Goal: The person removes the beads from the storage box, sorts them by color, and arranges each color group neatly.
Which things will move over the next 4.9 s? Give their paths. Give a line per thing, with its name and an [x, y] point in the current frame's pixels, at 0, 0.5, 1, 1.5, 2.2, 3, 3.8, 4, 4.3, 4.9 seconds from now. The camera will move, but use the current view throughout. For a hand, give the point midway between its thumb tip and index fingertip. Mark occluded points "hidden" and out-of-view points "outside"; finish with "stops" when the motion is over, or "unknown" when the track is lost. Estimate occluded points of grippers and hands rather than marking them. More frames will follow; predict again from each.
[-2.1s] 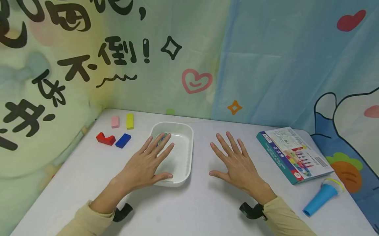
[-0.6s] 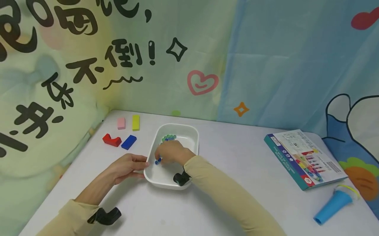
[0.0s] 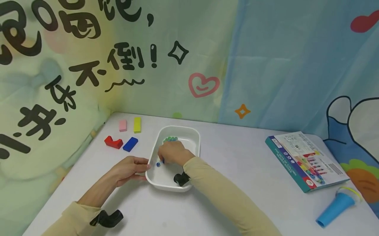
blue glass bead: [163, 161] [186, 137] [209, 150] [210, 152] stops
blue glass bead: hidden hidden hidden hidden hidden hidden [161, 155] [167, 143] [194, 130] [214, 150]
right hand: [171, 160] [191, 138] [213, 149] [214, 152] [200, 135] [166, 158] [167, 155] [173, 144] [198, 132] [219, 150]

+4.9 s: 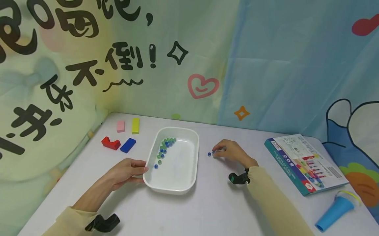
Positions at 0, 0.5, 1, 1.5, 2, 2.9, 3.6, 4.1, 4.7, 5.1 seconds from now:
blue glass bead: hidden hidden hidden hidden hidden [163, 155] [181, 136] [216, 148] [217, 155] [217, 155]
right hand: [218, 152] [217, 155] [217, 154] [217, 148] [184, 139] [168, 158] [186, 138] [220, 148] [221, 155] [221, 155]

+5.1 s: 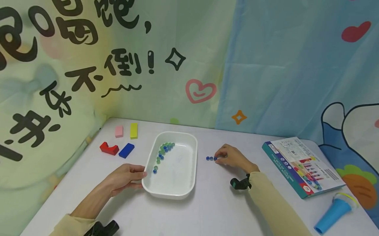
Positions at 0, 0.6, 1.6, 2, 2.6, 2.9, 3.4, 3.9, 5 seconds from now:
blue glass bead: [155, 171] [155, 171] [155, 171] [155, 173] [166, 151] [198, 139] [221, 158] [219, 159] hidden
right hand: [219, 158] [221, 156] [161, 167] [161, 171] [172, 152] [203, 141] [225, 157] [224, 159] [188, 141]

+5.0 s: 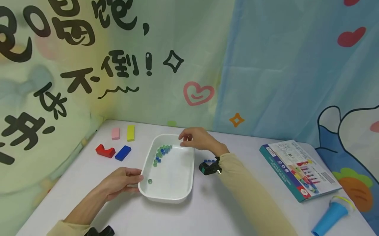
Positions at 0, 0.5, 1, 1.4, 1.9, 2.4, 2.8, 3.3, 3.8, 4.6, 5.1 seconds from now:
blue glass bead: hidden hidden [157, 158] [167, 147] [215, 145] [221, 161] stops
right hand: [185, 143] [166, 159] [165, 160] [173, 148] [218, 147] [225, 160] [224, 162] [224, 162] [212, 148] [163, 159] [163, 157]

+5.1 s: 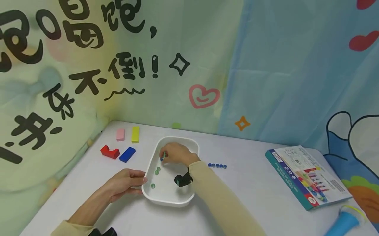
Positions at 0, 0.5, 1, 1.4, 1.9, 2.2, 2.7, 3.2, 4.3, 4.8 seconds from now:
blue glass bead: [162, 159] [204, 146] [230, 166] stops
light blue glass bead: hidden hidden hidden [169, 154] [169, 154] [169, 154] [169, 154] [169, 154] [192, 144] [236, 163]
right hand: [168, 159] [208, 148] [233, 164] [232, 165] [233, 165] [226, 154] [184, 147] [174, 154] [196, 146] [238, 162]

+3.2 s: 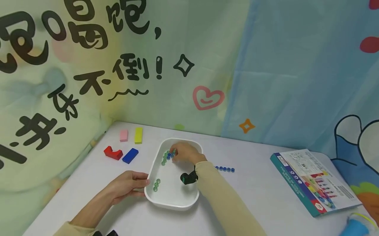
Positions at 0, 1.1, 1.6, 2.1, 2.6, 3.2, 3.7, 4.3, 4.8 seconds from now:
light blue glass bead: [172, 155] [195, 146] [240, 166] [237, 170] stops
right hand: [177, 156] [200, 148] [242, 165] [240, 170] [239, 170] [241, 169] [241, 170] [224, 151] [175, 155]

